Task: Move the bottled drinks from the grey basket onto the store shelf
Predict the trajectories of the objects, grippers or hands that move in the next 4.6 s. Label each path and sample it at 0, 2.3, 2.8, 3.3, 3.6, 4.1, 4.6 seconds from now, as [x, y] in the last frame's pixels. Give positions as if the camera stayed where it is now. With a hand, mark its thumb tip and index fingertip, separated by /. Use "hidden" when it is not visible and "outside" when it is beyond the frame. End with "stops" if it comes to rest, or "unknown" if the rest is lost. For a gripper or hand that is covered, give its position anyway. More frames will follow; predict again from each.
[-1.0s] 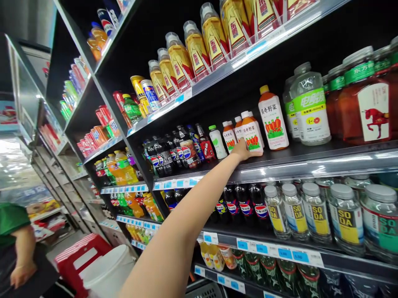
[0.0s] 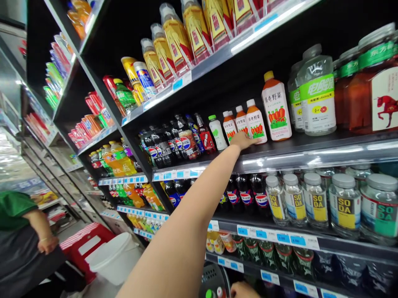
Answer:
left hand: [261, 140]/[250, 143] outside outside outside/[223, 295] outside/[226, 297] outside unknown

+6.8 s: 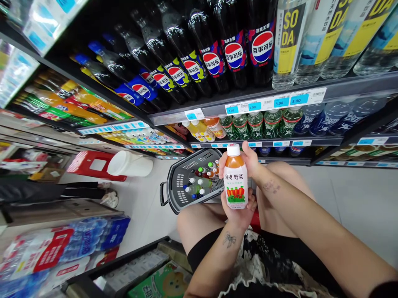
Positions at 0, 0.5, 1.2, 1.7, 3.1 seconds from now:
left hand: [227, 187]/[245, 191] [225, 186]/[245, 191] [227, 187]/[245, 191] [226, 181]/[236, 183] unknown
right hand: [245, 134]/[222, 169] [244, 138]/[223, 169] [243, 135]/[225, 169] [249, 148]/[232, 163] [228, 130]/[208, 138]

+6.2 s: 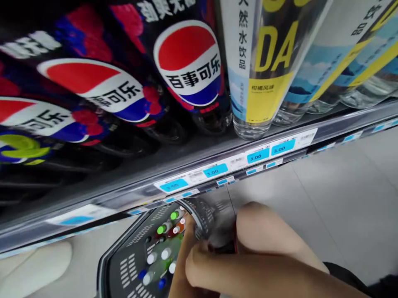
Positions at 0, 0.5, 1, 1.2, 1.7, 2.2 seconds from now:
small carrot juice bottle with white cap: hidden hidden [177, 273] outside outside outside

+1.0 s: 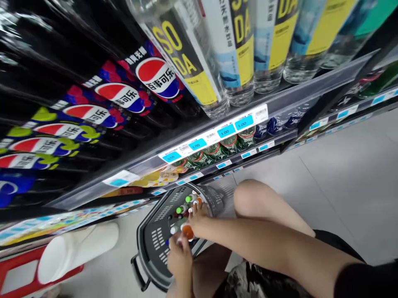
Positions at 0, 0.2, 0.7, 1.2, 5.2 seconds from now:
small carrot juice bottle with white cap: [188, 231] [165, 262] [201, 233] [205, 261] [214, 231]
right hand: [194, 236]/[188, 215] [189, 248]/[174, 229] [189, 284]/[190, 246] outside/[192, 282] [204, 198]/[184, 229]

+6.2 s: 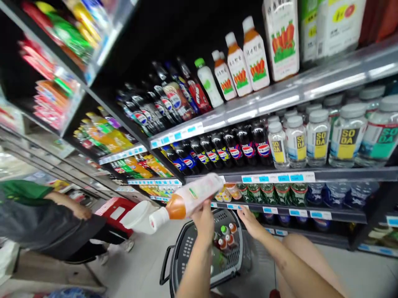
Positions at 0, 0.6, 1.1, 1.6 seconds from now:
small carrot juice bottle with white cap: [188, 201] [213, 73] [221, 79] [222, 78]
left hand: [206, 197]/[206, 193] [225, 84]/[210, 72] [228, 81]/[221, 80] [232, 79]/[222, 75]
right hand: [237, 211]/[239, 206] [232, 218]/[236, 209] [230, 216]/[229, 211] [231, 226]/[228, 218]

